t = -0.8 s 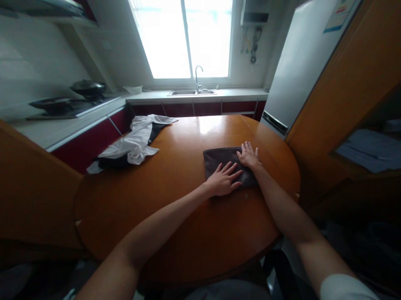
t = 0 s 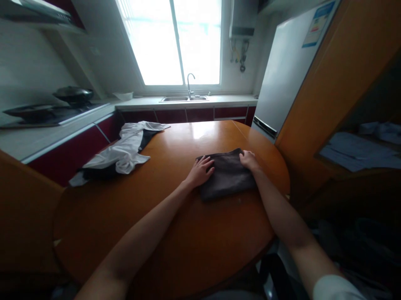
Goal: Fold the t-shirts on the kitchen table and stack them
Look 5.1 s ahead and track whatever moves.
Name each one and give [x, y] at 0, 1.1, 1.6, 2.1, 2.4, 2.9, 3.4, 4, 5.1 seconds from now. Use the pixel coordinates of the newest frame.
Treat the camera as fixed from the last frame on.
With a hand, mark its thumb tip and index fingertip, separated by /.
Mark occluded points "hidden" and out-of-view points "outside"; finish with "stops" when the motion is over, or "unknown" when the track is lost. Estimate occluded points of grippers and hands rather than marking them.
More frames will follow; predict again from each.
dark gray folded t-shirt: [227, 173] [241, 160] [256, 146] [259, 145] stops
left hand: [215, 168]/[217, 162] [202, 159]/[202, 155] [202, 161]/[201, 157] [203, 162]/[202, 157] [203, 162]/[202, 157] [204, 162]/[202, 157] [204, 163]/[203, 157] [206, 167]/[205, 159] [141, 165]/[134, 159]
right hand: [239, 154]/[240, 153] [251, 143]/[251, 145] [261, 133]/[265, 134] unknown

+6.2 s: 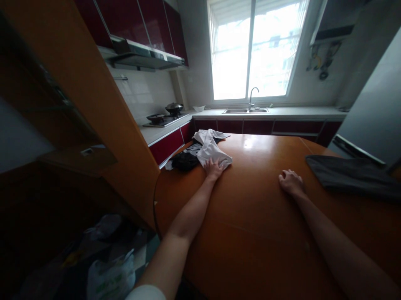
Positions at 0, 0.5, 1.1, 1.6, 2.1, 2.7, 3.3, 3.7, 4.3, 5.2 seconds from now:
white t-shirt: [211, 150] [218, 149] [226, 151] [244, 157] [260, 166] [263, 166] [247, 160] [246, 161] [247, 161] [246, 166]
left hand: [224, 165]/[221, 158] [232, 167]/[236, 165] [241, 168]/[244, 168] [208, 158]/[212, 157] [211, 154]/[212, 151] [222, 146]/[221, 144] [231, 172]/[239, 170] [220, 175]/[222, 170] [229, 172]/[229, 172] [211, 159]/[208, 160]
right hand: [281, 175]/[283, 173] [281, 175]/[282, 173] [247, 179]/[244, 171] [283, 180]/[279, 179] [313, 206]/[314, 207] [310, 203]/[309, 203] [290, 174]/[287, 172] [279, 178]/[273, 173] [255, 181]/[251, 177] [289, 170]/[287, 173]

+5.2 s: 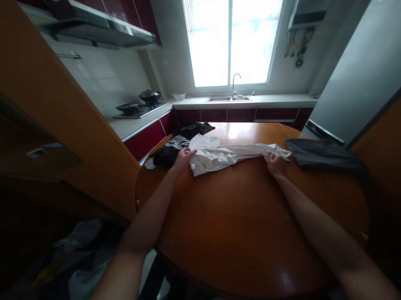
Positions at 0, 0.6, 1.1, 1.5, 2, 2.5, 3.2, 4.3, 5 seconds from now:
white t-shirt: [232, 154] [231, 155] [242, 165] [247, 171] [229, 149] [232, 147] [238, 149] [246, 169] [246, 131]
left hand: [196, 150]/[193, 151] [201, 167]/[202, 166] [219, 185]/[224, 187] [222, 166]/[223, 165] [196, 156]/[194, 151] [200, 152]/[196, 143] [216, 160]/[212, 161] [226, 181]/[228, 173] [201, 124]/[203, 122]
right hand: [270, 155]/[269, 158] [257, 162]/[256, 157] [279, 178]/[281, 179] [283, 118]/[283, 120] [227, 146]/[226, 145] [218, 162]/[217, 162] [260, 142]/[260, 148] unknown

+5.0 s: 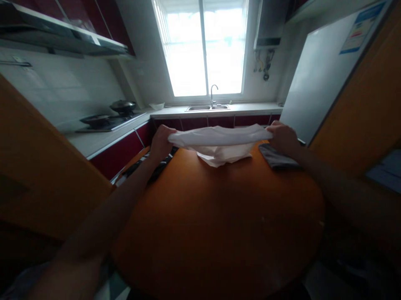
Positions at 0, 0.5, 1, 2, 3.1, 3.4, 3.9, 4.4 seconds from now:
white t-shirt: [221, 142] [224, 192] [225, 194] [225, 196] [227, 184] [224, 184] [223, 185] [218, 195]
left hand: [176, 138]/[178, 136] [186, 184]/[189, 182] [217, 162]/[217, 162] [202, 151]/[204, 152] [181, 180]/[183, 174] [158, 178]/[149, 173] [178, 204]/[181, 200] [148, 240]/[150, 246]
right hand: [265, 137]/[261, 136] [248, 188]/[248, 191] [236, 171]/[236, 167] [232, 157]/[234, 157] [260, 176]/[261, 170] [272, 181]/[272, 175] [289, 187]/[291, 183] [261, 248]/[257, 247]

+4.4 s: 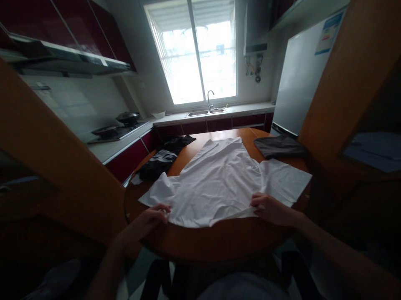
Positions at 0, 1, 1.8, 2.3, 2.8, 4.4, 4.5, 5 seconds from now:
white t-shirt: [219, 183] [222, 193] [222, 193] [222, 193] [222, 187] [221, 182] [222, 183] [223, 191]
left hand: [164, 217]/[166, 223] [166, 212]/[160, 204] [174, 185]/[171, 177] [205, 155]/[206, 152] [199, 147]/[199, 142] [187, 148]/[187, 148] stops
right hand: [255, 216]/[252, 216] [271, 189]/[276, 182] [263, 168]/[263, 167] unknown

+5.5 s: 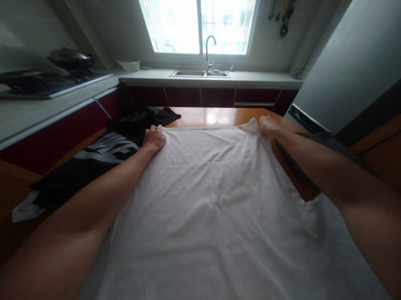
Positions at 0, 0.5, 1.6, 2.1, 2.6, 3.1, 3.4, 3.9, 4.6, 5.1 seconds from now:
left hand: [163, 134]/[163, 131] [180, 134]/[176, 128] [179, 274]/[192, 237] [147, 258]/[156, 223] [124, 278]/[132, 236] outside [183, 222]/[181, 196] [217, 166]/[217, 155] [181, 137]/[178, 132] [183, 131]/[180, 126]
right hand: [256, 128]/[256, 126] [240, 133]/[247, 127] [259, 257]/[248, 222] [307, 229]/[301, 206] [325, 246]/[317, 219] outside/[244, 297] [276, 219]/[277, 197] [229, 164]/[231, 152] [244, 135]/[248, 130] [241, 130]/[245, 126]

